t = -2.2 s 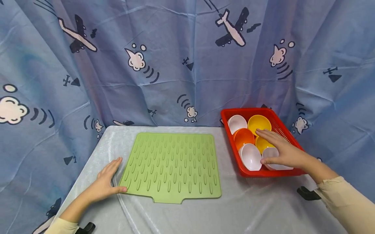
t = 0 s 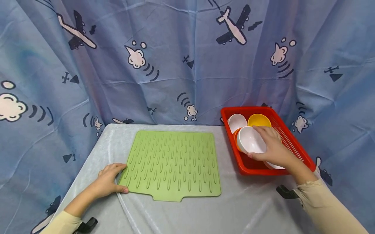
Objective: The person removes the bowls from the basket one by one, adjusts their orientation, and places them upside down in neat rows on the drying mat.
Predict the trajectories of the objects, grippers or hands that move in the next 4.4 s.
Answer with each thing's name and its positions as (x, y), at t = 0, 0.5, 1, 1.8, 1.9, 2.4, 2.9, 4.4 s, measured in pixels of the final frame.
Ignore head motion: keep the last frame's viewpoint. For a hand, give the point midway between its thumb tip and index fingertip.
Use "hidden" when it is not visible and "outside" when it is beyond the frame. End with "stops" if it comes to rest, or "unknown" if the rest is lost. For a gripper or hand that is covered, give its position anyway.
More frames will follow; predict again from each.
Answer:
white bowl: (251, 141) (226, 151) (206, 163) (196, 172) (196, 172) (190, 163) (191, 169) (147, 135)
left hand: (135, 176) (144, 162) (181, 162) (194, 171) (194, 170) (190, 169) (191, 172) (147, 135)
right hand: (255, 141) (231, 150) (211, 162) (201, 172) (201, 171) (209, 160) (205, 166) (159, 134)

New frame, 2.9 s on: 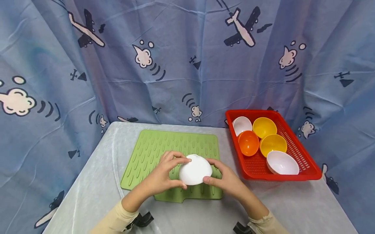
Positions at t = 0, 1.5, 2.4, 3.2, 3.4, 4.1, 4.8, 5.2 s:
white bowl: (195, 170) (151, 134) (150, 138) stops
left hand: (195, 173) (151, 134) (150, 138) (155, 134) stops
right hand: (209, 168) (163, 134) (162, 138) (164, 131) (176, 116) (255, 134) (256, 138) (254, 143)

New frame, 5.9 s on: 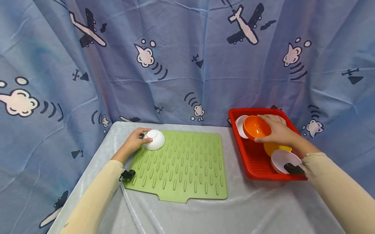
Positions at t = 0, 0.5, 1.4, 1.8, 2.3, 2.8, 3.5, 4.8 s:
orange bowl: (256, 128) (254, 126) (216, 154) (204, 163) (200, 164) (197, 164) (181, 162) (145, 165)
left hand: (158, 135) (158, 134) (176, 143) (197, 162) (197, 163) (197, 168) (180, 162) (147, 159)
right hand: (261, 128) (259, 126) (221, 154) (211, 162) (208, 164) (211, 162) (194, 161) (158, 164)

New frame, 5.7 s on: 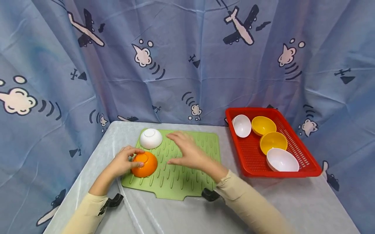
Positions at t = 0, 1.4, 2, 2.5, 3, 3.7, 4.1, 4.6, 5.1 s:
white bowl: (241, 125) (241, 126) (244, 110) (226, 133) (203, 154) (196, 148) (199, 151) (194, 147) (181, 135)
left hand: (151, 158) (150, 159) (150, 159) (153, 156) (185, 156) (196, 153) (197, 156) (191, 147) (180, 134)
right hand: (174, 147) (247, 125) (250, 110) (231, 132) (210, 154) (213, 148) (214, 152) (209, 149) (194, 137)

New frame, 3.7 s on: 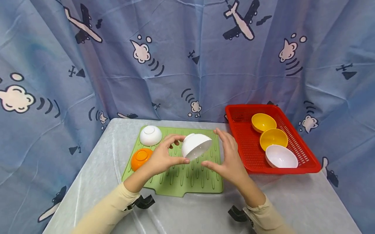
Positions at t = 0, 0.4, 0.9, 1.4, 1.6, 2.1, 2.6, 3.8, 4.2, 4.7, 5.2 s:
white bowl: (196, 146) (198, 149) (193, 145) (180, 132) (178, 132) (176, 135) (177, 137) stops
left hand: (195, 150) (197, 153) (191, 144) (179, 131) (179, 131) (177, 134) (177, 137) (186, 133) stops
right hand: (212, 146) (213, 149) (208, 147) (193, 134) (191, 133) (189, 135) (189, 138) (191, 134) (222, 125) (272, 134) (286, 151)

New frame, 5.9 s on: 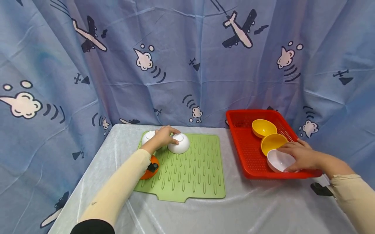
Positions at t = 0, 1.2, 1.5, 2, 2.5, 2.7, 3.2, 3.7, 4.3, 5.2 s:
white bowl: (281, 161) (269, 144) (256, 143) (230, 150) (206, 161) (202, 164) (201, 164) (196, 161) (197, 163) (183, 162)
left hand: (186, 138) (186, 137) (185, 137) (184, 140) (197, 162) (199, 166) (197, 165) (196, 165) (196, 164) (183, 163)
right hand: (285, 161) (274, 144) (260, 143) (235, 150) (211, 161) (208, 164) (208, 163) (214, 158) (210, 163) (195, 164)

